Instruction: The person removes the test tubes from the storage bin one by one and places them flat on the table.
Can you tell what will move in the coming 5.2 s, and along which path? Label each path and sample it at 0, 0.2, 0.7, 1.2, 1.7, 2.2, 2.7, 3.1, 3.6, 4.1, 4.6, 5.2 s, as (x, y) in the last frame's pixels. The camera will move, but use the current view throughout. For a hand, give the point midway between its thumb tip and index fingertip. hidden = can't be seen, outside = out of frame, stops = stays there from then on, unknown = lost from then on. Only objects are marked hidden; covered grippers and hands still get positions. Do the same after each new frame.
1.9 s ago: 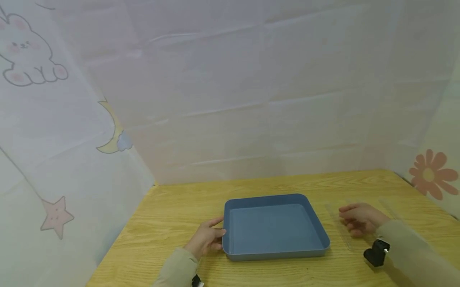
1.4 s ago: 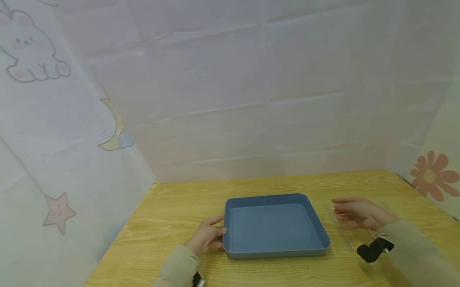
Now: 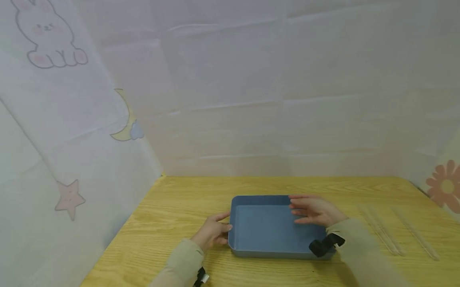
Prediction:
clear glass test tube: (236, 228) (236, 228) (236, 228) (236, 228) (236, 228) (236, 228) (236, 228) (236, 228) (236, 228) (237, 227) (244, 225) (257, 222)
right hand: (295, 200) (288, 200) (279, 202) (268, 205) (260, 208) (253, 209) (250, 210) (248, 212) (244, 213) (242, 216) (247, 212) (258, 206)

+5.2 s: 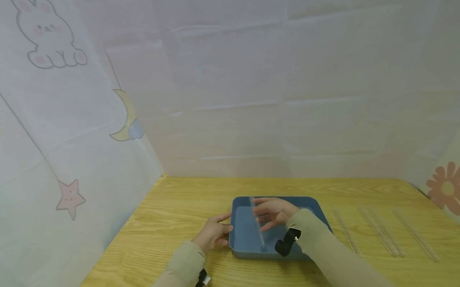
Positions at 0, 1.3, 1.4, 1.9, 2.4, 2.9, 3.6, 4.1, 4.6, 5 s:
clear glass test tube: (257, 224) (287, 224) (289, 224) (300, 223) (311, 224) (322, 225) (336, 226) (339, 227) (334, 230) (334, 232)
right hand: (258, 207) (285, 206) (287, 206) (297, 206) (310, 206) (318, 207) (331, 208) (335, 212) stops

